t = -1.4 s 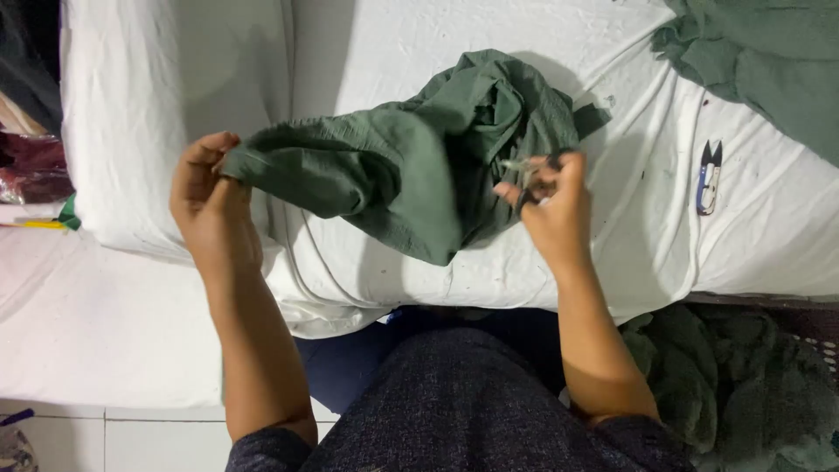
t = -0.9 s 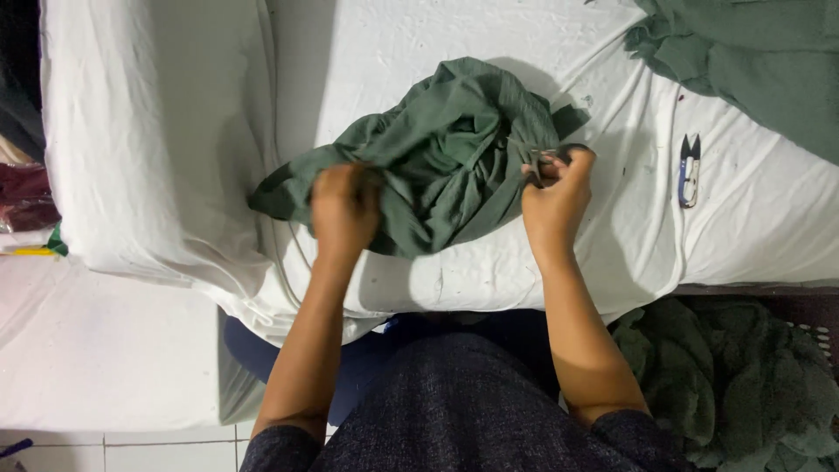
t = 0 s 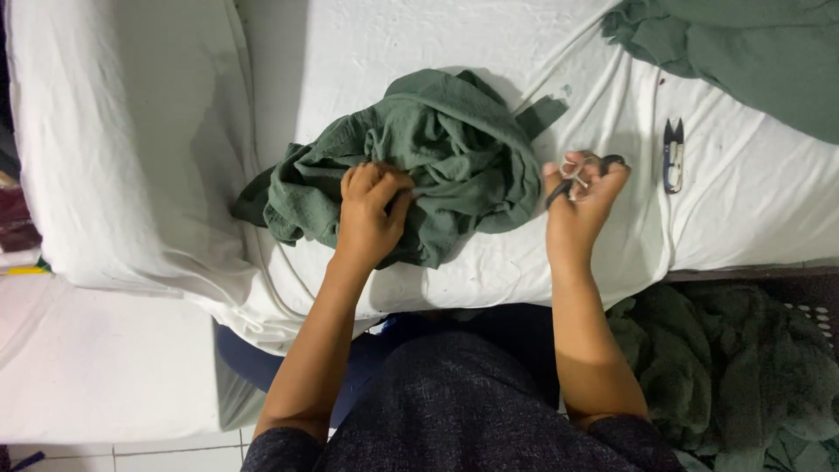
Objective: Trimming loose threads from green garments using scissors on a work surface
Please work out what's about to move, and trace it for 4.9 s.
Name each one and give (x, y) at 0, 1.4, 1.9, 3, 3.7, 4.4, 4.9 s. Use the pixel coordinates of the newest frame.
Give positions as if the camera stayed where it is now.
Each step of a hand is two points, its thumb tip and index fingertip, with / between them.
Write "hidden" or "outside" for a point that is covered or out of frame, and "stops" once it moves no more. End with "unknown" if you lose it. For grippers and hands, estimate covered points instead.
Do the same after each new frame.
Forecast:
green garment: (413, 164) (412, 163) (397, 164) (401, 166) (400, 180) (408, 175) (381, 175)
black-handled scissors: (578, 176) (588, 155) (532, 173) (560, 170) (519, 178) (570, 135) (450, 201)
left hand: (409, 190)/(412, 188) (366, 130)/(363, 132) (384, 125)/(374, 124) (407, 167)/(419, 158) (394, 148)/(398, 146) (399, 163)/(402, 148) (385, 142)/(396, 160)
right hand: (548, 168)/(593, 165) (551, 134)/(606, 137) (477, 151)/(528, 146) (470, 193)/(523, 162) (477, 184)/(514, 175) (500, 134)/(536, 129) (416, 208)/(469, 187)

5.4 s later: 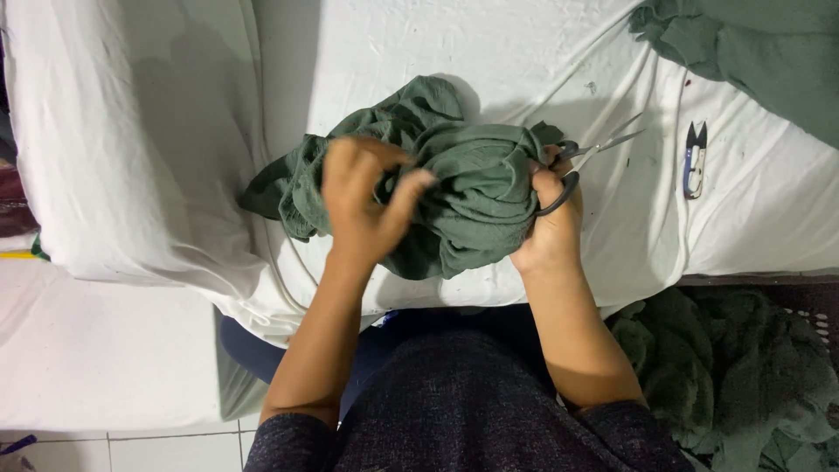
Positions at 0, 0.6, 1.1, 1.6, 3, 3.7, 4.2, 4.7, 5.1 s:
green garment: (426, 181) (397, 172) (419, 181) (403, 180) (426, 129) (414, 143) (407, 165) (416, 168) (425, 161)
black-handled scissors: (577, 160) (487, 191) (544, 182) (543, 216) (719, 179) (545, 184) (473, 224) (520, 218) (485, 245)
left hand: (432, 170)/(409, 163) (293, 66)/(305, 75) (337, 138)/(331, 151) (263, 106)/(277, 123) (207, 58)/(208, 49) (338, 186)/(334, 181) (318, 213)/(284, 217) (325, 234)/(307, 222) (405, 245)/(392, 211)
right hand: (530, 156)/(536, 148) (458, 208)/(495, 177) (514, 194)/(551, 175) (509, 231)/(541, 198) (681, 163)/(727, 168) (509, 186)/(544, 168) (448, 229)/(470, 207) (476, 226)/(506, 206) (463, 245)/(483, 227)

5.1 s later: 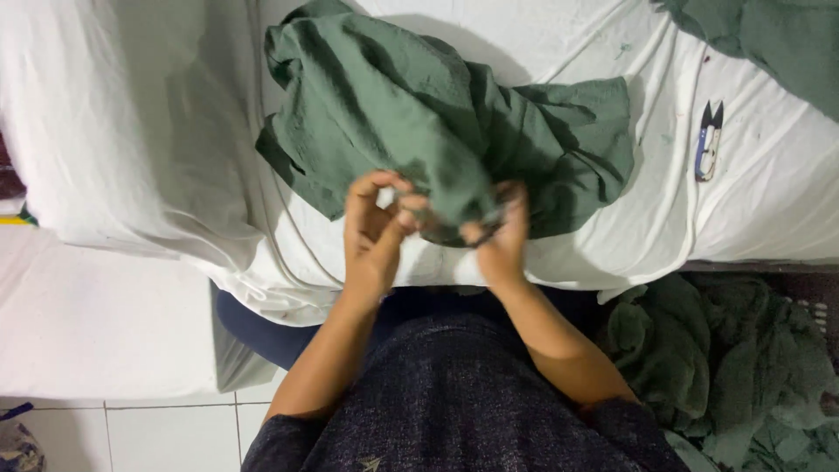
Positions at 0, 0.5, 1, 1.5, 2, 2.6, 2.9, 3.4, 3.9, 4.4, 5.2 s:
green garment: (433, 128) (434, 124) (487, 73) (459, 85) (395, 149) (402, 161) (402, 157) (393, 146) (382, 144) (376, 131) (406, 139)
black-handled scissors: (490, 220) (658, 150) (728, 60) (525, 154) (526, 182) (482, 191) (512, 249) (513, 198) (425, 64) (512, 170) (554, 164)
left hand: (409, 215)/(397, 179) (278, 91)/(271, 74) unknown
right hand: (468, 220)/(489, 201) (581, 160)/(616, 134) (673, 49)/(731, 43) (510, 161)/(537, 146) (510, 190)/(541, 172) (472, 192)/(493, 179) (491, 282)/(508, 248) (461, 220)/(507, 172) (403, 88)/(437, 64) (477, 157)/(509, 154) (521, 147)/(549, 151)

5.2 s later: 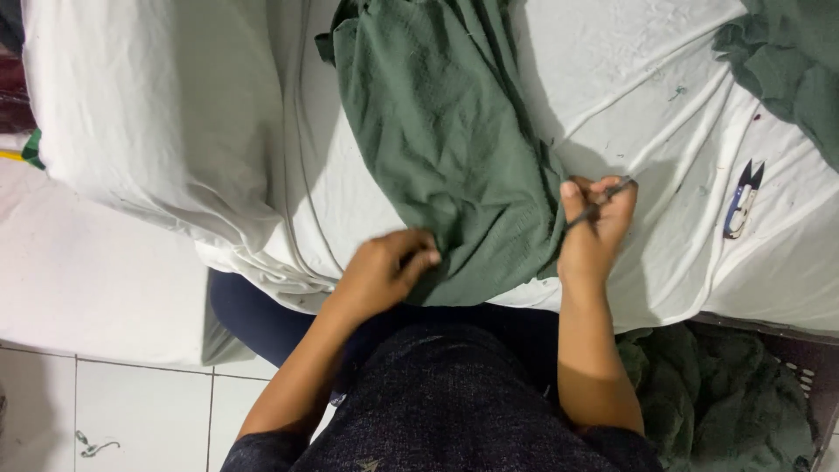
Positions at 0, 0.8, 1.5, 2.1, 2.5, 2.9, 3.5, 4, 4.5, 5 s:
green garment: (448, 151) (438, 138) (445, 138) (438, 130) (464, 123) (462, 118) (474, 147) (479, 138) (478, 172) (473, 177)
black-handled scissors: (596, 203) (502, 87) (515, 229) (530, 42) (647, 135) (493, 155) (586, 160) (493, 154) (518, 239) (515, 340)
left hand: (439, 255)/(433, 246) (382, 176)/(377, 176) (394, 107)/(369, 84) (328, 157)/(330, 159) (376, 156)/(366, 160) (438, 186)/(427, 186) (330, 227)/(328, 228) (295, 235)/(299, 244) (420, 201)/(411, 170) (393, 185)/(391, 159)
right hand: (565, 179)/(593, 189) (487, 101)/(524, 77) (494, 263)/(501, 239) (518, 70)/(540, 51) (619, 122)/(659, 128) (457, 167)/(494, 151) (555, 146)/(593, 134) (464, 169)/(508, 153) (484, 258)/(504, 233) (492, 348)/(509, 332)

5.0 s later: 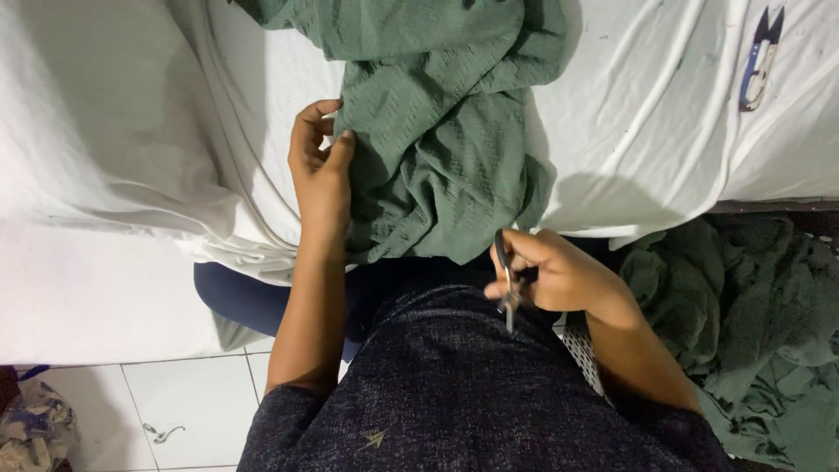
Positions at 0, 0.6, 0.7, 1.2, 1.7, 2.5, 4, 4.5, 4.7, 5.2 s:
green garment: (433, 105) (431, 75) (427, 65) (410, 51) (435, 56) outside (447, 81) (453, 74) (451, 77) (437, 82)
black-handled scissors: (507, 278) (526, 146) (474, 106) outside (490, 42) outside (499, 193) (523, 137) (565, 116) (637, 92)
left hand: (344, 136)/(333, 106) (388, 144)/(383, 118) (449, 175)/(459, 157) outside (368, 52)/(362, 45) outside (338, 133)/(301, 88) (370, 201)/(365, 173) (363, 137)/(323, 98) (382, 176)/(368, 146)
right hand: (485, 290)/(499, 271) (469, 141)/(512, 123) (438, 121)/(485, 91) (424, 16)/outside (461, 73)/(515, 37) outside (457, 199)/(469, 193) (516, 145)/(544, 119) (545, 111)/(580, 103) (594, 69)/(643, 63)

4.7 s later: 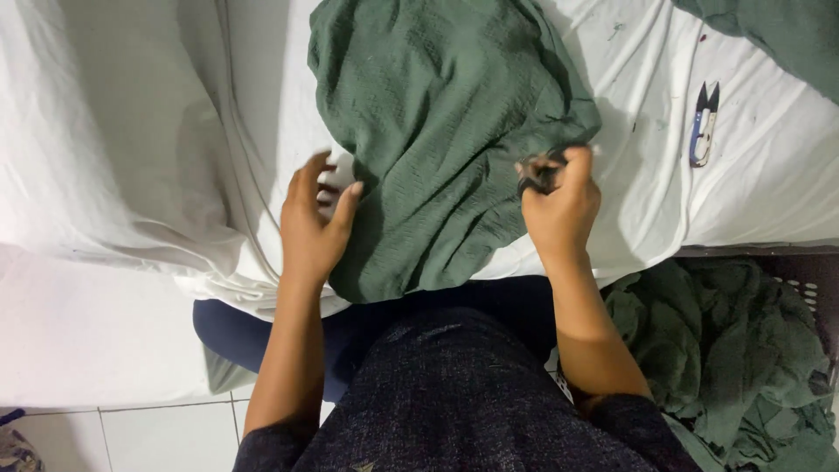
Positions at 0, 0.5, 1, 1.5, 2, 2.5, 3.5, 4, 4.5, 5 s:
green garment: (439, 138) (427, 141) (423, 137) (422, 165) (409, 168) (403, 78) (426, 153) (433, 160) (430, 177) (421, 160)
black-handled scissors: (537, 170) (595, 152) (539, 38) (623, 137) (572, 67) (543, 95) (490, 147) (524, 143) (536, 71) (485, 41)
left hand: (362, 186)/(329, 154) (378, 220)/(366, 194) (338, 86)/(341, 74) (290, 215)/(283, 195) (280, 127)/(272, 112) (81, 80)/(83, 93) (373, 139)/(368, 100) (356, 144)/(356, 134) (381, 137)/(371, 99) (307, 52)/(301, 29)
right hand: (521, 166)/(549, 160) (559, 132)/(598, 129) (507, 44)/(544, 35) (588, 143)/(617, 133) (532, 72)/(592, 26) unknown

